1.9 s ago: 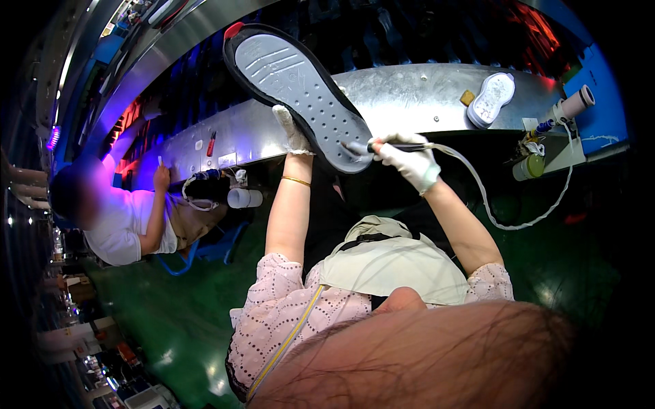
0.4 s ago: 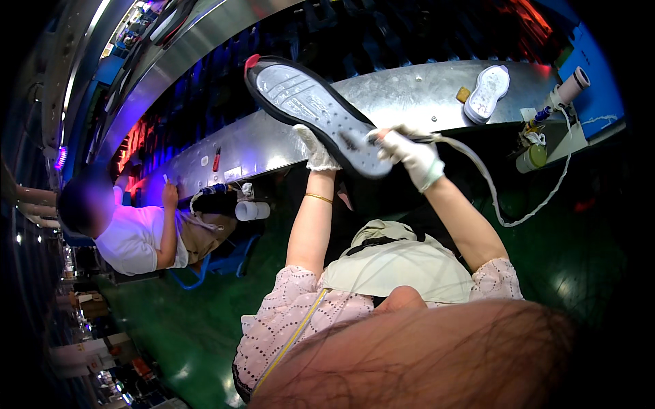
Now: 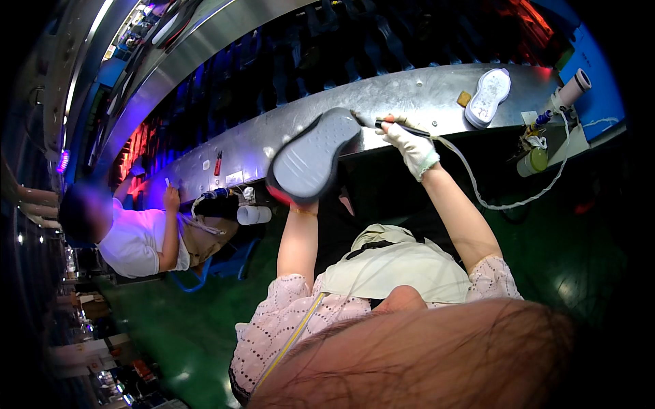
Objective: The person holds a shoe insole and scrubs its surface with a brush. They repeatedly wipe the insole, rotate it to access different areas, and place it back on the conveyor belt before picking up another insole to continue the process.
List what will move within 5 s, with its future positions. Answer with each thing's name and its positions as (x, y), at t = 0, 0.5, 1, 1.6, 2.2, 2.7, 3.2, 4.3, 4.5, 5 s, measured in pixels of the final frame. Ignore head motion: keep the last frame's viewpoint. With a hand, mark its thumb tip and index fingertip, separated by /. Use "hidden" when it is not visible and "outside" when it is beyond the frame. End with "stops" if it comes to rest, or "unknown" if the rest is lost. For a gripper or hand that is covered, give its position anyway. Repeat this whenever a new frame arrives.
grey insole with black rim and red toe: (312, 156) (367, 171) (374, 157) (356, 151) (374, 159) (360, 153) (354, 148) (351, 151) (352, 136) (343, 114)
brush with attached hose: (391, 125) (396, 124) (387, 130) (389, 163) (386, 117) (384, 163) (392, 160) (385, 168) (382, 148) (367, 177)
left hand: (270, 146)/(304, 122) (335, 151)/(370, 144) (333, 148)/(368, 136) (318, 146)/(350, 127) (337, 154)/(364, 140) (323, 147)/(353, 132) (315, 142)/(340, 125) (316, 172)/(349, 151) (310, 161)/(338, 139) (301, 151)/(334, 128)
right hand: (388, 127)/(386, 121) (383, 125)/(385, 119) (376, 135)/(376, 126) (374, 169)/(371, 161) (368, 117)/(370, 114) (368, 161)/(368, 154) (376, 166)/(376, 160) (379, 168)/(381, 162) (368, 149)/(371, 144) (355, 176)/(358, 171)

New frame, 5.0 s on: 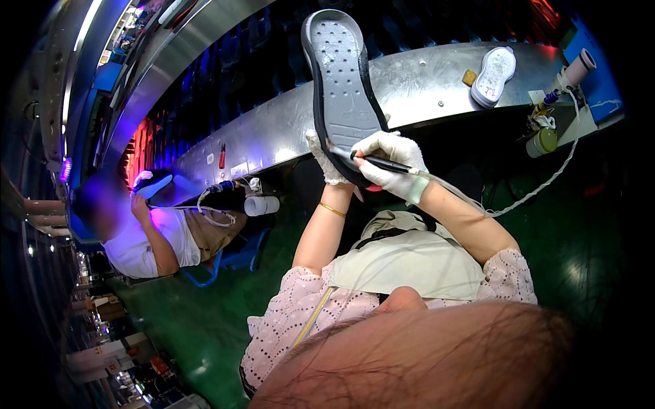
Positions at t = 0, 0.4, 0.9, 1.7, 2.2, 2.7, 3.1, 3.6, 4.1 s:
grey insole with black rim and red toe: (345, 97) (340, 95) (350, 93) (336, 86) (338, 80) (346, 81) (348, 81) (383, 101) (392, 117)
brush with attached hose: (374, 161) (379, 171) (389, 155) (393, 154) (382, 168) (389, 164) (387, 172) (387, 157) (393, 140)
left hand: (304, 137)/(337, 112) (299, 133)/(337, 105) (309, 138)/(337, 112) (294, 132)/(323, 102) (292, 129)/(324, 98) (294, 121)/(325, 97) (295, 117)/(326, 96) (321, 96)/(351, 92) (345, 103)/(368, 103)
right hand: (361, 159)/(364, 154) (371, 167)/(372, 163) (374, 152)/(377, 150) (376, 154)/(378, 153) (372, 162)/(373, 163) (385, 157)/(384, 156) (382, 166)/(381, 163) (386, 168)/(381, 160) (388, 155)/(384, 149)

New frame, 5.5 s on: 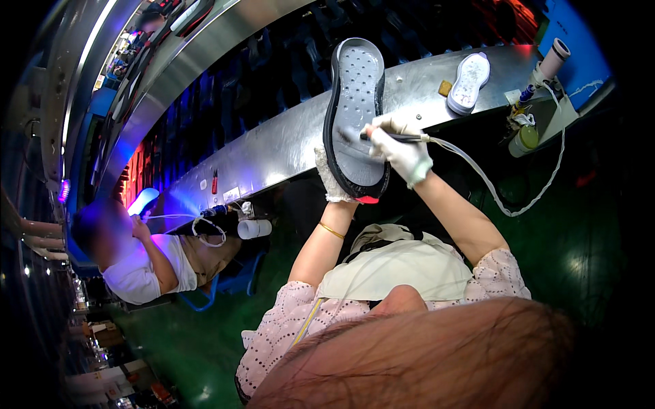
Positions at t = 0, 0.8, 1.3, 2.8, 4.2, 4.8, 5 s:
grey insole with black rim and red toe: (356, 120) (363, 119) (356, 125) outside stops
brush with attached hose: (384, 136) (392, 118) (412, 107) (444, 107) (419, 116) (383, 127) (404, 127)
grey insole with black rim and red toe: (192, 15) (192, 15) (192, 15) outside (293, 75) (353, 156) (364, 164)
left hand: (315, 150)/(347, 127) (320, 152)/(352, 130) (313, 157)/(355, 132) outside (271, 90)/(272, 72) (299, 153)/(333, 131) (345, 180)/(366, 171)
right hand: (368, 132)/(370, 135) (378, 119)/(380, 114) (401, 119)/(402, 114) (435, 114)/(439, 101) (423, 117)/(424, 103) (382, 125)/(381, 119) (408, 122)/(405, 116)

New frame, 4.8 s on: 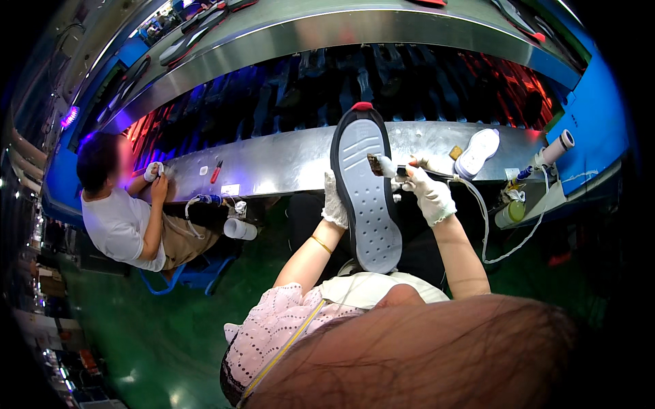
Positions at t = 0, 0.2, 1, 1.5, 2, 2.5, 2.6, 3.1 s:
brush with attached hose: (409, 171) (422, 176) (465, 142) (475, 155) (472, 158) (487, 163) (482, 162) (476, 163)
grey insole with black rim and red toe: (366, 188) (373, 199) outside outside stops
grey insole with black rim and red toe: (192, 39) (192, 39) (192, 39) (192, 39) (192, 39) (213, 35) (217, 43) (247, 60)
left hand: (323, 171)/(357, 161) (355, 208)/(374, 205) (264, 8)/(256, 5) (284, 30)/(267, 23) (190, 51)/(173, 44) (170, 72)/(159, 73) (169, 92)/(157, 87) (238, 62)/(243, 60)
right hand: (410, 169)/(409, 164) (426, 173)/(424, 166) (474, 140)/(470, 138) (482, 154)/(480, 151) (486, 163)/(482, 160) (493, 162)/(493, 160) (491, 163)/(490, 160) (484, 165)/(482, 161)

